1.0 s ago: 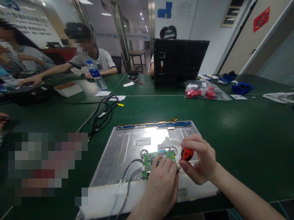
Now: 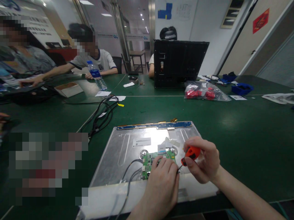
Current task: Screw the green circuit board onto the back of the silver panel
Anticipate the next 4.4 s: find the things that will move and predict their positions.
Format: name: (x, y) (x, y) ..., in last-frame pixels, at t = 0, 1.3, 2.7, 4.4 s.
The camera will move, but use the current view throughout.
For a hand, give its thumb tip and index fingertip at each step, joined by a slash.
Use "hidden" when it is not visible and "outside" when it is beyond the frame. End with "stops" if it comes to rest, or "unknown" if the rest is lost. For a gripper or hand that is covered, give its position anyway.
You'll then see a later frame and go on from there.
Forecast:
orange and black screwdriver: (190, 155) (185, 136) (219, 147) (244, 130)
silver display panel: (149, 165) (155, 165) (201, 160) (230, 150)
green circuit board: (155, 161) (164, 169) outside outside
left hand: (176, 174)/(180, 175) (150, 173)/(152, 164) (153, 188)/(151, 162) (195, 172)/(183, 148)
right hand: (188, 159)/(187, 145) (183, 135)/(179, 134) (213, 145)/(214, 146) (237, 129)/(238, 133)

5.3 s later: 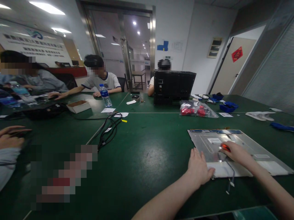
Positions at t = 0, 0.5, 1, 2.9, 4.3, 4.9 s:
orange and black screwdriver: (226, 147) (239, 157) (231, 153) (222, 145) (166, 177) (205, 161)
silver display panel: (230, 152) (230, 149) (229, 148) (241, 141) (194, 159) (172, 166)
left hand: (216, 169)/(202, 152) (216, 165)/(202, 149) (217, 164)/(203, 149) (197, 191)/(195, 175) (165, 149)/(163, 140) (143, 153)/(144, 147)
right hand: (222, 149)/(220, 149) (235, 157)/(234, 158) (229, 152)/(228, 152) (224, 147)/(224, 149) (161, 177)/(163, 176) (198, 162)/(196, 156)

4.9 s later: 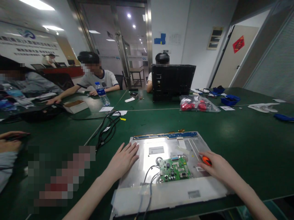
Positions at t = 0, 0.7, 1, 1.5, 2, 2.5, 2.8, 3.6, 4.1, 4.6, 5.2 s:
orange and black screwdriver: (207, 161) (195, 154) (192, 155) (178, 147) (164, 148) (170, 144) (170, 145) (170, 146) (169, 146) (170, 147) (169, 156)
left hand: (138, 154)/(140, 147) (148, 147)/(152, 146) (150, 163)/(152, 158) (148, 157)/(150, 160) (152, 168)/(155, 169) (153, 171)/(153, 174) (153, 161)/(154, 164) (153, 174)/(155, 173) (154, 171)/(152, 173) (151, 152)/(152, 153) (154, 161)/(156, 162)
right hand: (199, 162)/(198, 155) (190, 161)/(190, 157) (190, 157)/(190, 160) (178, 152)/(178, 153) (163, 152)/(157, 148) (168, 147)/(163, 143) (169, 146)/(163, 142) (169, 147)/(163, 144) (168, 147)/(163, 144) (168, 152)/(169, 152) (165, 165)/(169, 162)

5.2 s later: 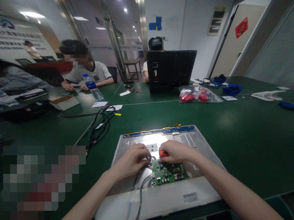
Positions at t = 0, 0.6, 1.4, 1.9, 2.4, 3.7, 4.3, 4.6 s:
orange and black screwdriver: (164, 153) (166, 145) (185, 150) (188, 162) (188, 162) (188, 160) (175, 133) (176, 140)
left hand: (147, 160)/(150, 161) (154, 159)/(156, 163) (148, 173)/(152, 165) (150, 169)/(149, 168) (151, 169)/(150, 166) (151, 172)/(149, 167) (140, 146)/(142, 150) (144, 151)/(146, 149)
right hand: (160, 163)/(164, 160) (163, 154)/(164, 152) (181, 158)/(178, 156) (181, 169)/(185, 172) (182, 170)/(184, 172) (182, 170)/(187, 172) (174, 119)/(169, 135) (177, 124)/(172, 137)

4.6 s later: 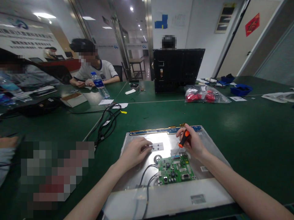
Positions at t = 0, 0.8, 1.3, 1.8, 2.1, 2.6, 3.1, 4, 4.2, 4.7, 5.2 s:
orange and black screwdriver: (184, 139) (172, 131) (174, 129) (172, 135) (172, 136) (171, 137) (172, 137) (174, 133) (174, 133) (174, 133) (173, 127)
left hand: (150, 149)/(152, 148) (152, 151)/(152, 154) (156, 148)/(157, 152) (151, 153)/(155, 155) (157, 159)/(157, 160) (157, 158)/(159, 161) stops
right hand: (185, 123)/(179, 137) (176, 115)/(172, 128) (179, 114)/(173, 127) (176, 120)/(173, 132) (176, 121)/(172, 133) (176, 122)/(172, 134) (175, 121)/(172, 134) (178, 119)/(174, 131) (178, 119)/(175, 131) (178, 119)/(175, 131) (176, 123)/(175, 127)

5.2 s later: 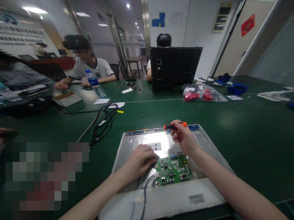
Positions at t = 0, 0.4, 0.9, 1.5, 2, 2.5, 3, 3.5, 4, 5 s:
orange and black screwdriver: (171, 126) (173, 124) (167, 135) (164, 137) (164, 138) stops
right hand: (174, 122)/(173, 126) (169, 125)/(170, 125) (162, 142)/(167, 123) (162, 143)/(164, 125) (160, 144)/(163, 126) (159, 146)/(161, 130) (162, 148)/(163, 127) (162, 147)/(162, 128) stops

